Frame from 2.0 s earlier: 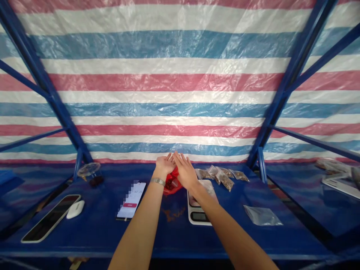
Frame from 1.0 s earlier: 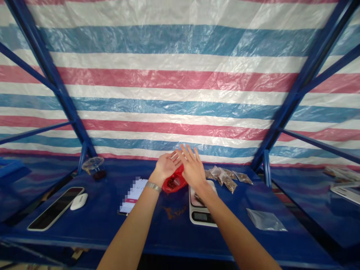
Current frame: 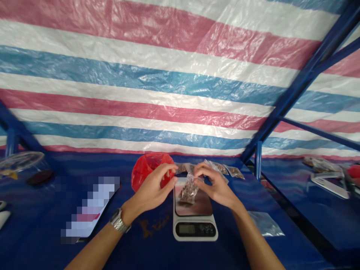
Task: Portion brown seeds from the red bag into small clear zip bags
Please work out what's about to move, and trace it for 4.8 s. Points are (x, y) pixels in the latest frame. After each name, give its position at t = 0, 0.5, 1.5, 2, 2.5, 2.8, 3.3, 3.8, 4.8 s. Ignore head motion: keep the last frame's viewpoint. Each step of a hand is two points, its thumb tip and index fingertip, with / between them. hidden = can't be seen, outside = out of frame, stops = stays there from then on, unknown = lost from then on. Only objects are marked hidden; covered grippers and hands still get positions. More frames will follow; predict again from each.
small clear zip bag of seeds: (188, 190) (163, 169) (154, 174) (163, 169) (192, 188) (193, 189) (193, 189) (193, 187) (174, 178)
left hand: (175, 178)/(178, 171) (173, 168)/(174, 166) (162, 171)/(165, 170) (167, 172)/(163, 160) (168, 176)/(172, 164) (160, 168)/(165, 162) (154, 164)/(159, 159) (155, 166)/(159, 159) (173, 171)/(177, 170)
right hand: (194, 179)/(195, 182) (176, 158)/(178, 154) (159, 163)/(157, 166) (168, 162)/(167, 163) (192, 172)/(189, 171) (204, 157)/(199, 154) (203, 156)/(196, 153) (195, 166)/(190, 167) (179, 166)/(178, 169)

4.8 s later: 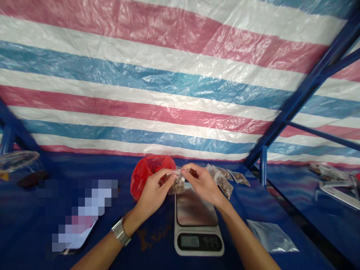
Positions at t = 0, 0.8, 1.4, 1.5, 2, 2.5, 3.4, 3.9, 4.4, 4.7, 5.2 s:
red plastic bag of seeds: (151, 175) (151, 175) (158, 178) (158, 176) (158, 176) (156, 176) (158, 173) (160, 171) (161, 165) (161, 162) (164, 166)
small clear zip bag of seeds: (177, 182) (192, 174) (225, 175) (228, 175) stops
left hand: (176, 175)/(180, 174) (173, 170)/(174, 167) (140, 174)/(146, 159) (139, 172)/(146, 159) (159, 172)/(155, 173) (162, 172)/(160, 176) (152, 173)/(159, 171) (137, 180)/(151, 157) (137, 182)/(154, 157) (139, 176)/(147, 162) (143, 177)/(153, 165)
right hand: (182, 170)/(181, 173) (199, 164)/(198, 167) (204, 164)/(204, 159) (186, 175)/(183, 165) (172, 188)/(167, 178) (172, 185)/(167, 171) (177, 181)/(170, 167) (187, 174)/(183, 166) (191, 171)/(185, 163) (193, 168)/(187, 159) (196, 167)/(188, 164)

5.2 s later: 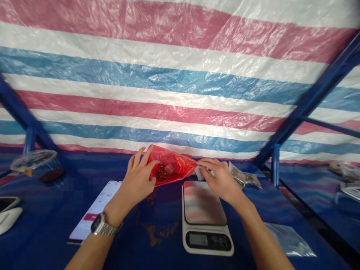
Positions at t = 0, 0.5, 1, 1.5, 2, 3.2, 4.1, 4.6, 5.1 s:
red plastic bag of seeds: (170, 165) (170, 165) (159, 166) (159, 166) (159, 166) (169, 167) (168, 172) (167, 168) (156, 167)
small clear zip bag: hidden (272, 236) (197, 183) (173, 173) (151, 164) (157, 170) (155, 170) (152, 166) (147, 161)
tiny clear scoop cup: hidden hidden hidden hidden hidden hidden (172, 176) (172, 176) (173, 167)
left hand: (149, 176)/(159, 164) (166, 177)/(174, 172) (194, 199)/(188, 168) (176, 177)/(174, 162) (153, 163)/(147, 157) (155, 175)/(161, 164) (158, 180)/(157, 162) (158, 173)/(153, 157) (152, 159)/(146, 151)
right hand: (203, 166)/(194, 163) (266, 226)/(267, 224) (208, 191)/(208, 193) (179, 170)/(177, 167) (167, 167)/(168, 169) (180, 173)/(168, 171) (179, 177)/(167, 176) (176, 181)/(167, 179) (175, 169)/(171, 164)

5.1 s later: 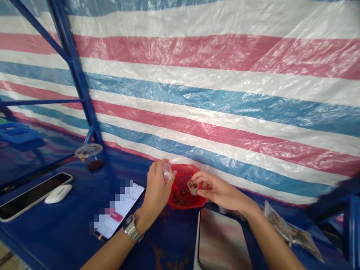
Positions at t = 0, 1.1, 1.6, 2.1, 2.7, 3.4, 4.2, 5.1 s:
red plastic bag of seeds: (184, 187) (184, 187) (184, 187) (180, 186) (186, 184) (191, 182) (192, 189) (189, 182)
small clear zip bag: (168, 173) (181, 184) (163, 175) (174, 185) (172, 182) (176, 187) (176, 186) (169, 177)
tiny clear scoop cup: (193, 187) (186, 178) (187, 188) (187, 192) (190, 188) hidden hidden hidden
left hand: (173, 172)/(169, 163) (187, 187)/(186, 171) (166, 174)/(160, 175) (173, 194)/(177, 181) (171, 190)/(176, 181) (175, 184)/(182, 183) (181, 198)/(182, 183) (180, 182)/(174, 175)
right hand: (196, 191)/(191, 183) (196, 178)/(182, 173) (194, 189)/(184, 185) (196, 190)/(183, 188) (198, 189)/(186, 186) (201, 186)/(189, 182) (201, 191)/(190, 187) unknown

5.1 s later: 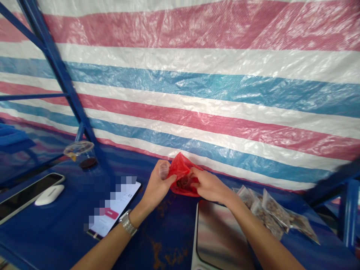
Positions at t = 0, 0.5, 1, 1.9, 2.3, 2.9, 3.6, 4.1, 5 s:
red plastic bag of seeds: (184, 175) (187, 184) (187, 184) (186, 182) (185, 183) (186, 183) (183, 181) stops
small clear zip bag: (164, 172) (171, 176) (175, 180) (167, 177) (167, 179) (169, 186) (163, 185) stops
tiny clear scoop cup: hidden (191, 174) (180, 175) hidden hidden hidden hidden hidden hidden
left hand: (176, 176)/(170, 169) (178, 175)/(176, 173) (184, 179)/(183, 174) (170, 183)/(169, 175) (175, 180)/(172, 178) (180, 181)/(175, 179) (172, 177)/(169, 176) stops

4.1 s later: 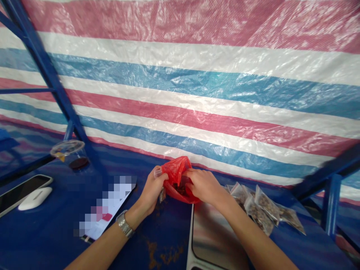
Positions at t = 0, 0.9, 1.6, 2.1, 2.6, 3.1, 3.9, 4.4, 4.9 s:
red plastic bag of seeds: (178, 179) (179, 179) (180, 173) (182, 178) (181, 178) (180, 177) (177, 172) (182, 174) (182, 174)
small clear zip bag: (160, 183) (160, 182) (158, 181) (162, 189) (161, 186) (159, 185) (146, 168) (169, 180) (171, 184)
tiny clear scoop cup: hidden hidden hidden hidden hidden hidden (184, 178) (184, 173) (174, 177)
left hand: (170, 176)/(165, 175) (170, 176)/(167, 174) (167, 178)/(164, 174) (173, 182)/(174, 176) (171, 180)/(170, 180) (170, 178)/(169, 178) (163, 163)/(155, 160) (178, 178)/(176, 176) (183, 182)/(179, 177)
right hand: (191, 182)/(182, 178) (193, 183)/(184, 180) (194, 175)/(184, 172) (196, 180)/(185, 174) (192, 183)/(184, 177) (188, 184)/(180, 177) (191, 182)/(182, 177) (189, 176)/(178, 168) (183, 178)/(167, 175)

